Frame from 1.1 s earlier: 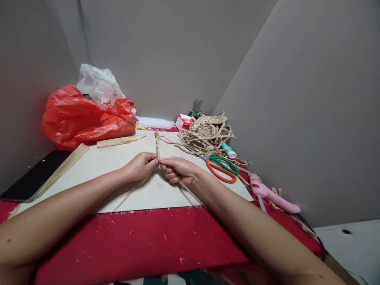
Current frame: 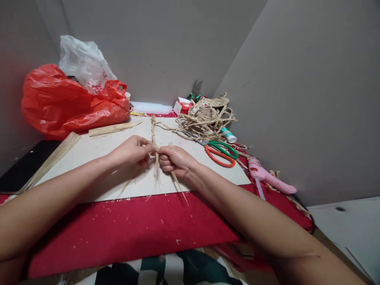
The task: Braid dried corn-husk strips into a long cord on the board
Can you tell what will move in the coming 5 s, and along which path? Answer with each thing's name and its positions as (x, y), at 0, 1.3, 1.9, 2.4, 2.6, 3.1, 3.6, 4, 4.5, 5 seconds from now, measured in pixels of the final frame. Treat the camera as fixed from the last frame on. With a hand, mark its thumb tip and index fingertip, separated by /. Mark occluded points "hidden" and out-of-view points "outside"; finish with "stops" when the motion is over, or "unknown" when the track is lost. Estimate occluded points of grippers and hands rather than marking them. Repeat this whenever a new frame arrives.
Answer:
braided corn-husk cord: (154, 143) (155, 146) (156, 148) (152, 144) (149, 166) (150, 167) (151, 167) (148, 149) (151, 139) (150, 138)
wide corn-husk strip: (52, 161) (52, 161) (52, 161) (52, 161) (52, 161) (52, 161) (28, 157) (48, 130) (151, 196) (155, 198)
left hand: (155, 150)/(155, 153) (157, 156)/(153, 161) (160, 157)/(154, 160) (159, 158)/(159, 161) (156, 159)/(154, 160) unknown
right hand: (156, 152)/(159, 155) (160, 156)/(161, 165) (150, 181)/(155, 186) (151, 139)/(156, 149) (127, 138)/(127, 137) (76, 144)/(75, 143) (67, 134)/(68, 131) (99, 97)/(100, 98) (158, 155)/(153, 155) (158, 162)/(154, 153)

